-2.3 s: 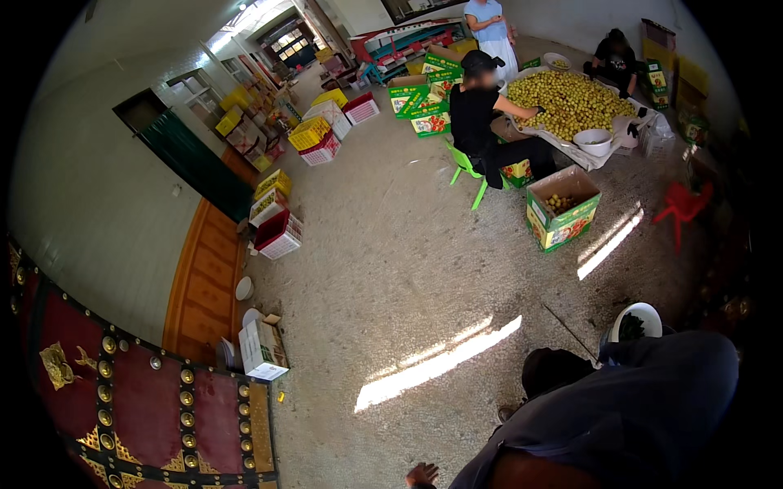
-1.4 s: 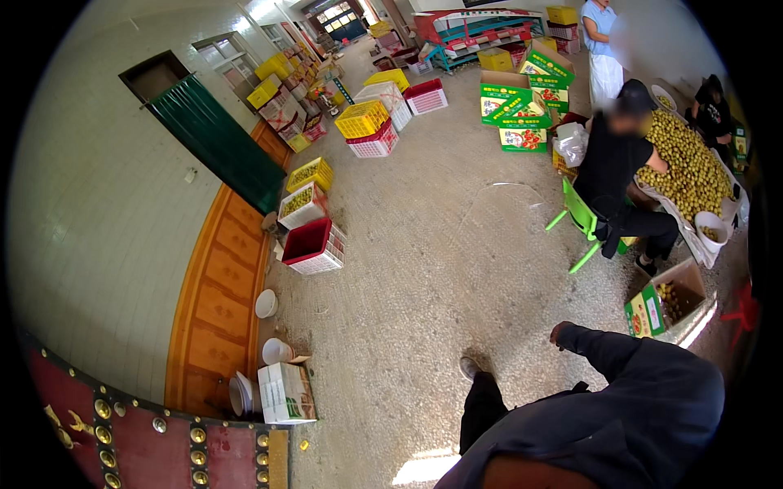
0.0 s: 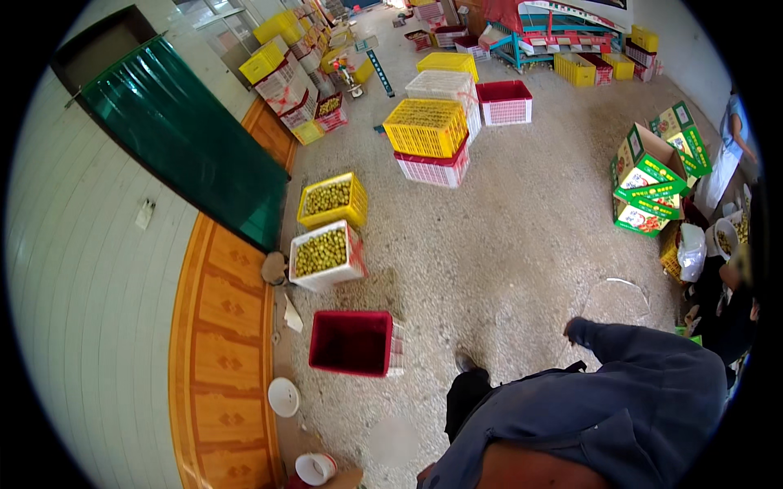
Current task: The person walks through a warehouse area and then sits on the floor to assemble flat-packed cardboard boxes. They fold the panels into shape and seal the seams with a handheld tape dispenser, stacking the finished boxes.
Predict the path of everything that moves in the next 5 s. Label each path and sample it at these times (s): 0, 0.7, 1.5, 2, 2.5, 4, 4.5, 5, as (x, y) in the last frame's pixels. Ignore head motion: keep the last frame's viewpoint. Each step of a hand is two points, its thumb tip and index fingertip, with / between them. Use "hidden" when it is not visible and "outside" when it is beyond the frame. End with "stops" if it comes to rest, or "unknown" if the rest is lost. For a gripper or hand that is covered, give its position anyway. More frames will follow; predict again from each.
left hand: (432, 462)/(440, 462) (357, 249)/(359, 256) (335, 152)/(335, 158) (298, 168)/(298, 175) (302, 149)/(304, 155) (319, 73)/(319, 76) (341, 62)/(341, 65) (348, 57)/(349, 60)
right hand: (568, 343)/(564, 339) (463, 226)/(464, 226) (439, 204)/(442, 206) (394, 117)/(396, 121) (387, 124)/(389, 124) (377, 59)/(379, 61) (395, 47)/(396, 49) (402, 50)/(405, 51)

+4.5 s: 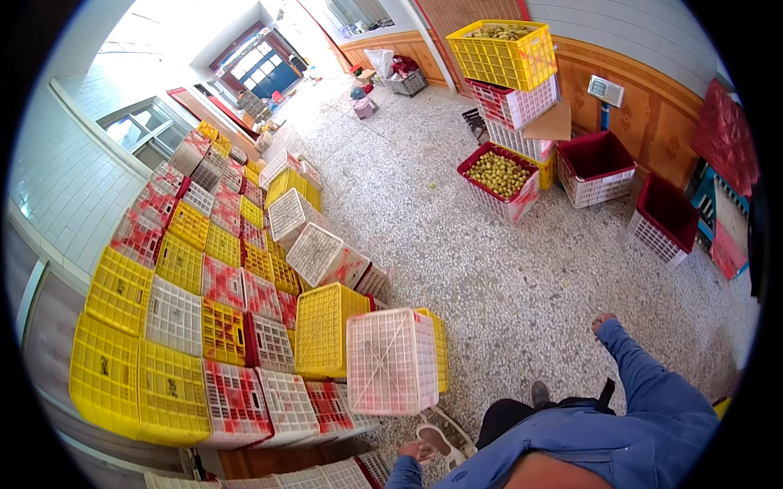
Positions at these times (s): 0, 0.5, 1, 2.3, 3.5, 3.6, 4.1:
left hand: (420, 441)/(424, 444) (397, 353)/(402, 359) (369, 253)/(370, 254) (309, 164)/(313, 170) (293, 137)/(296, 140) (291, 136)/(293, 139) (278, 126)/(279, 128)
right hand: (597, 329)/(594, 327) (573, 285)/(572, 280) (501, 205)/(505, 206) (363, 125)/(365, 125) (329, 108)/(330, 108) (324, 107)/(324, 107) (319, 106)/(321, 106)

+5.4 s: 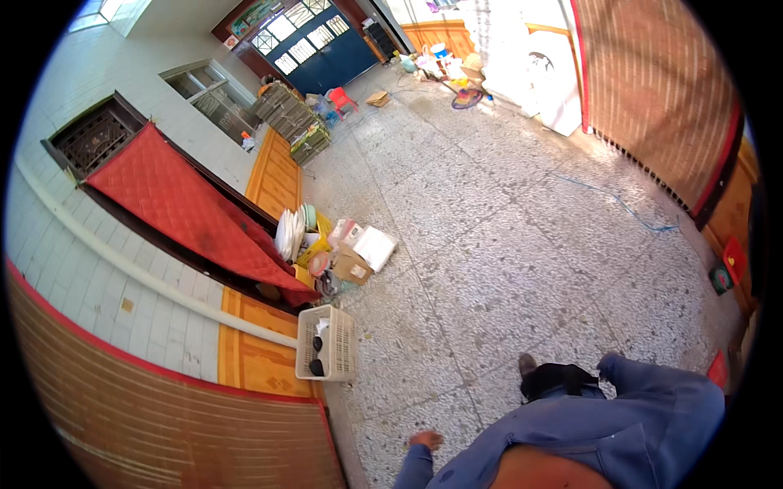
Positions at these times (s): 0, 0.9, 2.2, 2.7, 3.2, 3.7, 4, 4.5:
left hand: (433, 431)/(437, 433) (347, 238)/(350, 241) (328, 155)/(332, 158) (329, 155)/(333, 157) (317, 134)/(317, 137) (326, 135)/(328, 134) (313, 128)/(316, 129) (322, 133)/(323, 134)
right hand: (601, 381)/(603, 373) (496, 227)/(500, 227) (398, 125)/(400, 125) (373, 108)/(374, 108) (368, 104)/(370, 104) (334, 101)/(335, 102) (328, 102)/(329, 103) (317, 126)/(313, 128)

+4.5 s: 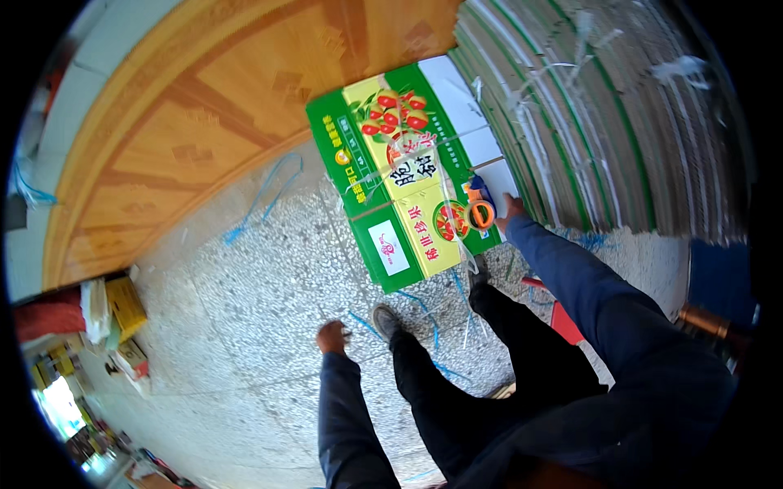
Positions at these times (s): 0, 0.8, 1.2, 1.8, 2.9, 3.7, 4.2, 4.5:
orange and blue tape dispenser: (480, 205) (476, 208) (472, 216) (474, 217) (472, 219) (520, 239) (517, 242) (504, 261)
green printed cardboard box: (414, 169) (414, 169) (414, 169) (414, 169) (414, 169) (423, 183) (425, 225) (408, 276)
white plastic strap: (391, 165) (376, 179) (371, 183) (370, 183) (218, 214) (334, 181) hidden hidden
white plastic strap: (450, 214) (450, 214) (450, 214) (450, 214) (450, 214) (459, 207) (456, 253) (444, 285)
left hand: (338, 322)/(342, 322) (332, 210)/(332, 207) (334, 219)/(337, 222) (332, 197)/(330, 198) (209, 221)/(217, 202) (396, 257)/(372, 263) (399, 285)/(377, 296) (384, 357)/(384, 362)
right hand: (498, 222)/(508, 195) (483, 210)/(487, 197) (479, 219)/(481, 207) (481, 220)/(480, 208) (476, 220)/(477, 209) (519, 242)/(526, 232) (519, 244)/(518, 240) (499, 263)/(501, 262)

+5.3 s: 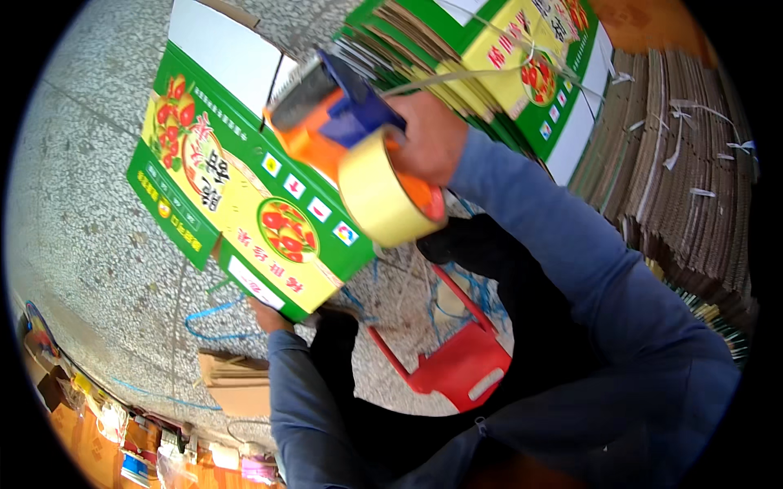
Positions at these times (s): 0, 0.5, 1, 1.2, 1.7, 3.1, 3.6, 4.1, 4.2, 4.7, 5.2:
orange and blue tape dispenser: (355, 147) (342, 378) (280, 270) outside (562, 96) stops
green printed cardboard box: (239, 183) (186, 222) (198, 281) (206, 299) (190, 319) (174, 331) (173, 345) (252, 332) (276, 345) (269, 361) (241, 315)
white plastic strap: (434, 81) (346, 206) (242, 307) (264, 299) (250, 317) hidden hidden hidden hidden hidden hidden
left hand: (249, 295)/(263, 286) (111, 259)/(110, 231) (99, 264)/(102, 252) (95, 291)/(106, 277) (92, 316)/(114, 293) (96, 327)/(118, 297) (111, 298)/(122, 294) (253, 429)/(242, 426) (290, 430)/(274, 427) (370, 360)/(353, 369) (260, 258)/(233, 258)
right hand: (376, 143)/(374, 132) (363, 334)/(361, 331) (309, 226)/(293, 195) (487, 4)/(490, 10) (418, 158)/(404, 103) (566, 268)/(566, 257) (211, 368)/(191, 320) (283, 94)/(297, 61) (273, 100)/(286, 69) (254, 185)/(256, 160) (255, 172)/(246, 147)

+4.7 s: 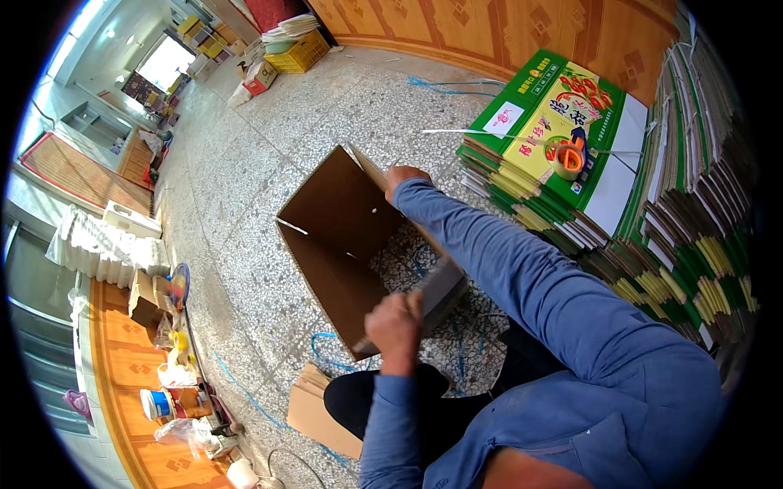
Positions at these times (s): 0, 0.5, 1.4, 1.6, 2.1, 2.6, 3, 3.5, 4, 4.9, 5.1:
orange and blue tape dispenser: (570, 155) (570, 155) (570, 155) (570, 155) (570, 155) (570, 155) (570, 155) (528, 136) (337, 236) (337, 246) (340, 246)
green printed cardboard box: (367, 251) (367, 249) (365, 253) (369, 258) (378, 256) (380, 256) (386, 259) (386, 256) (380, 262) stops
left hand: (420, 295)/(408, 305) (390, 244)/(377, 237) (312, 251)/(308, 245) (308, 266)/(299, 256) (346, 222)/(324, 213) (348, 221)/(323, 213) (342, 220)/(321, 213) (345, 220)/(324, 213) (343, 225)/(336, 215) (327, 252)/(338, 248) (335, 258)/(341, 258)
right hand: (395, 190)/(399, 187) (397, 191)/(397, 185) (381, 227)/(377, 206) (392, 223)/(387, 202) (390, 228)/(388, 203) (379, 231)/(384, 205) (518, 151)/(523, 145) (531, 145)/(540, 139) (362, 239)/(342, 220) (367, 253)/(343, 231) (369, 251)/(344, 232)

